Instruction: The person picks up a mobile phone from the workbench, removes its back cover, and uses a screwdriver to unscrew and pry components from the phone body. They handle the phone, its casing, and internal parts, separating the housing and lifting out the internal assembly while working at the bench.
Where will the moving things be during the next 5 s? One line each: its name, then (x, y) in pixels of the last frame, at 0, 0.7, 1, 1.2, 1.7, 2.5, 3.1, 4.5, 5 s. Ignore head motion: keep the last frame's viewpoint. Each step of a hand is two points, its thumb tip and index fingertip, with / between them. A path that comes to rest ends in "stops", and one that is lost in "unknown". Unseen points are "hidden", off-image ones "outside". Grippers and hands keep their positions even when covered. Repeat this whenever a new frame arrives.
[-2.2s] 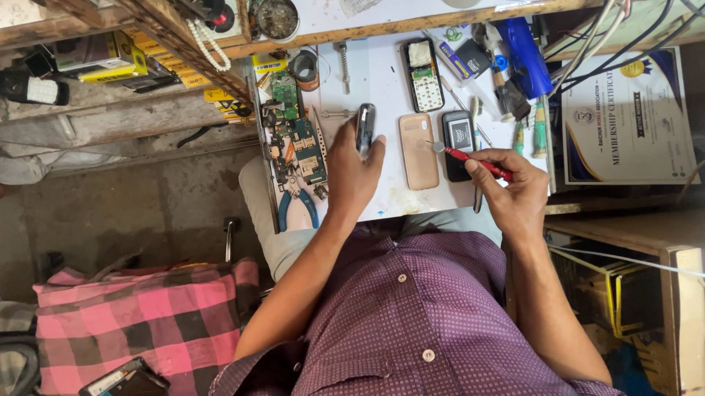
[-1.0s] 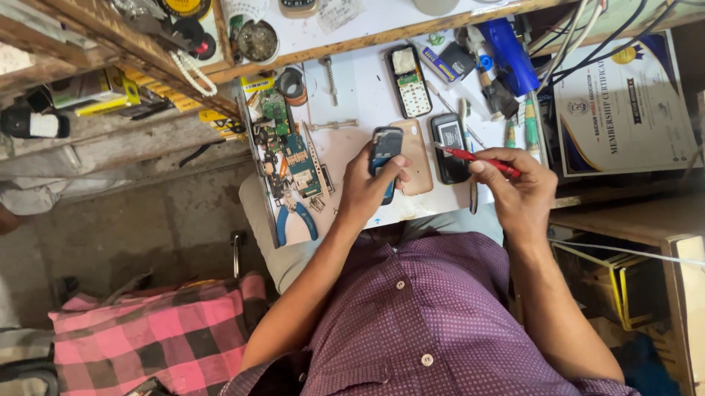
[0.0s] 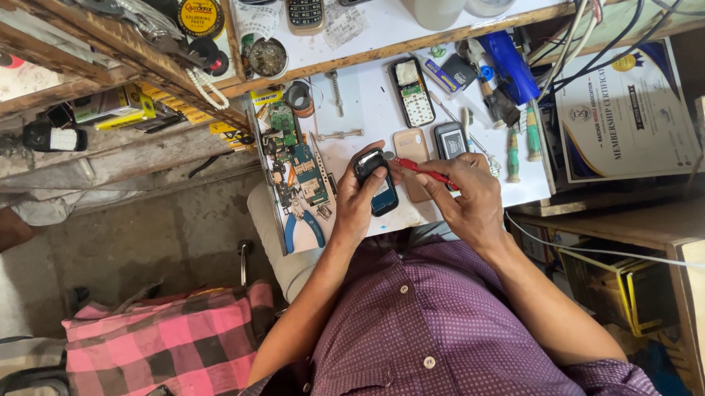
right hand: (419, 178)/(424, 166) (421, 178)/(430, 172) (421, 181)/(422, 171) (423, 182)/(421, 171) (423, 181)/(421, 173) (423, 171)/(434, 159) (423, 166)/(431, 154) stops

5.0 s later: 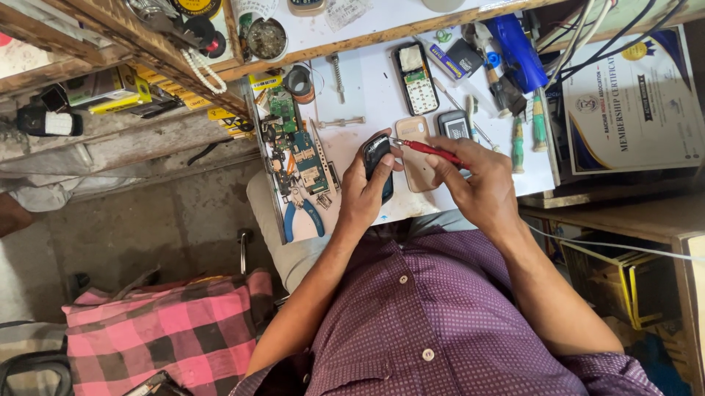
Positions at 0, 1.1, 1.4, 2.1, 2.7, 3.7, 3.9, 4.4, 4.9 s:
black phone with open blue back: (378, 167) (392, 153) (389, 152) (365, 155) (365, 154) (363, 152) (360, 148) (353, 142) (352, 137)
red precision screwdriver: (434, 152) (481, 169) (487, 166) (475, 167) (472, 167) stops
left hand: (391, 157)/(387, 133) (414, 157)/(406, 126) (410, 156)/(402, 127) (368, 142)/(370, 131) (375, 151)/(371, 131) (373, 148)/(373, 130) (368, 146)/(368, 128) (359, 140)/(356, 120) (357, 135)/(352, 112)
right hand: (431, 161)/(430, 140) (475, 175)/(473, 162) (483, 174)/(483, 160) (471, 172)/(475, 164) stops

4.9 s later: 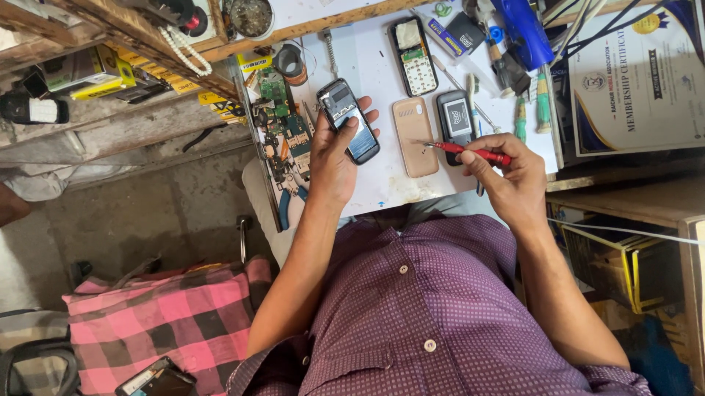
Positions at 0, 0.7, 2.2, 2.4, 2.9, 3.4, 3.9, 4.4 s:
black phone with open blue back: (348, 121) (345, 119) (280, 124) (293, 125) (358, 139) (395, 147) (405, 148) (407, 153)
red precision screwdriver: (469, 152) (471, 151) (347, 159) (337, 164) stops
left hand: (353, 119)/(348, 95) (341, 115)/(345, 94) (236, 120)/(268, 93) (253, 120)/(284, 91) (330, 121)/(336, 82) (392, 131)/(378, 85) (411, 152)/(376, 94) (406, 188)/(376, 103)
right hand: (467, 157)/(472, 150) (465, 157)/(470, 150) (361, 186)/(343, 164) (342, 200)/(334, 169) (391, 194)/(397, 141) (397, 219)/(391, 97) (427, 217)/(383, 115) (421, 220)/(383, 138)

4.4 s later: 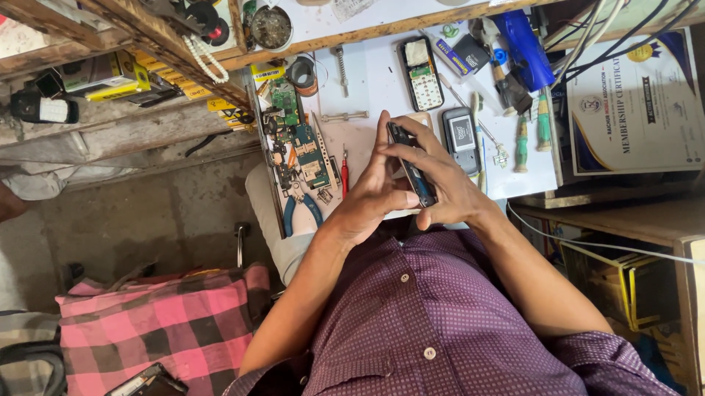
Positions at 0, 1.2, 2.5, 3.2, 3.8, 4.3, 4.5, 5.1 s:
black phone with open blue back: (412, 165) (412, 174) (413, 183) (416, 179) (388, 163) (317, 147) (292, 145) (304, 147)
left hand: (410, 199)/(382, 116) (405, 193)/(385, 125) (393, 167)/(390, 139) (410, 193)/(392, 130) (373, 158)/(388, 126) (288, 145)/(316, 118) (262, 148)/(287, 117) (274, 148)/(300, 118)
right hand: (424, 230)/(388, 150) (416, 242)/(390, 139) (419, 249)/(396, 143) (412, 246)/(393, 144) (387, 240)/(390, 132) (373, 185)/(370, 177) (361, 198)/(354, 186) (364, 195)/(365, 183)

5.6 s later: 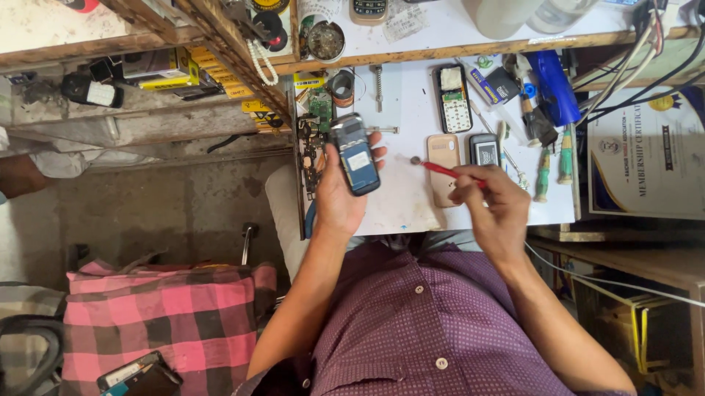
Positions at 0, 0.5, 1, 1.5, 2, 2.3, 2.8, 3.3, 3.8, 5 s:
black phone with open blue back: (355, 154) (391, 163) (389, 166) (388, 166) (392, 165) stops
red precision screwdriver: (449, 173) (452, 197) (430, 198) (427, 197) (415, 194) (409, 192) (406, 198) (409, 195) (412, 193) (417, 189)
left hand: (327, 147)/(358, 127) (365, 155)/(397, 140) (363, 156)/(394, 142) (363, 156)/(394, 141) (366, 157)/(400, 145) (366, 153)/(401, 143) (368, 151)/(405, 142) (369, 149)/(406, 141) (370, 152)/(406, 143) (370, 155)/(405, 146)
right hand: (463, 180)/(457, 170) (462, 207)/(463, 198) (428, 212)/(428, 199) (424, 211)/(425, 196) (418, 211)/(423, 201) (412, 209)/(414, 196) (397, 203)/(410, 186) (400, 205)/(420, 174) (406, 193)/(422, 188) (419, 200)/(415, 186)

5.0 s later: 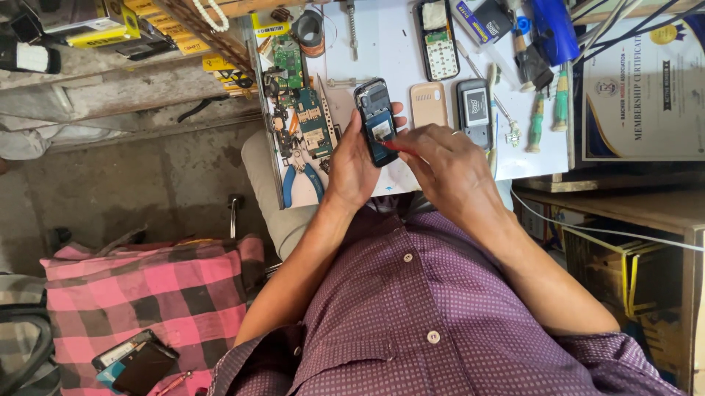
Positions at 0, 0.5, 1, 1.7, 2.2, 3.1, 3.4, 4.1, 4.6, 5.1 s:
black phone with open blue back: (377, 122) (375, 121) (375, 122) (375, 124) (390, 145) (405, 151) (372, 130) (362, 125) stops
red precision screwdriver: (393, 145) (394, 147) (401, 148) (414, 147) (480, 150) (494, 149) (478, 153) (426, 150) (422, 146) (419, 145)
left hand: (350, 113)/(387, 100) (350, 113)/(386, 101) (349, 114)/(383, 101) (348, 115)/(383, 101) (370, 121)/(407, 111) (386, 124)/(422, 115) (343, 112)/(382, 91) (370, 128)/(366, 86) (376, 125)/(366, 85) (377, 126)/(368, 85)
right hand: (404, 159)/(398, 143) (404, 157)/(393, 141) (408, 160)/(396, 142) (426, 160)/(417, 145) (478, 154)/(477, 142) (486, 152)/(490, 138) (475, 154)/(473, 144) (424, 158)/(425, 147) (421, 156)/(422, 144) (419, 156)/(420, 142)

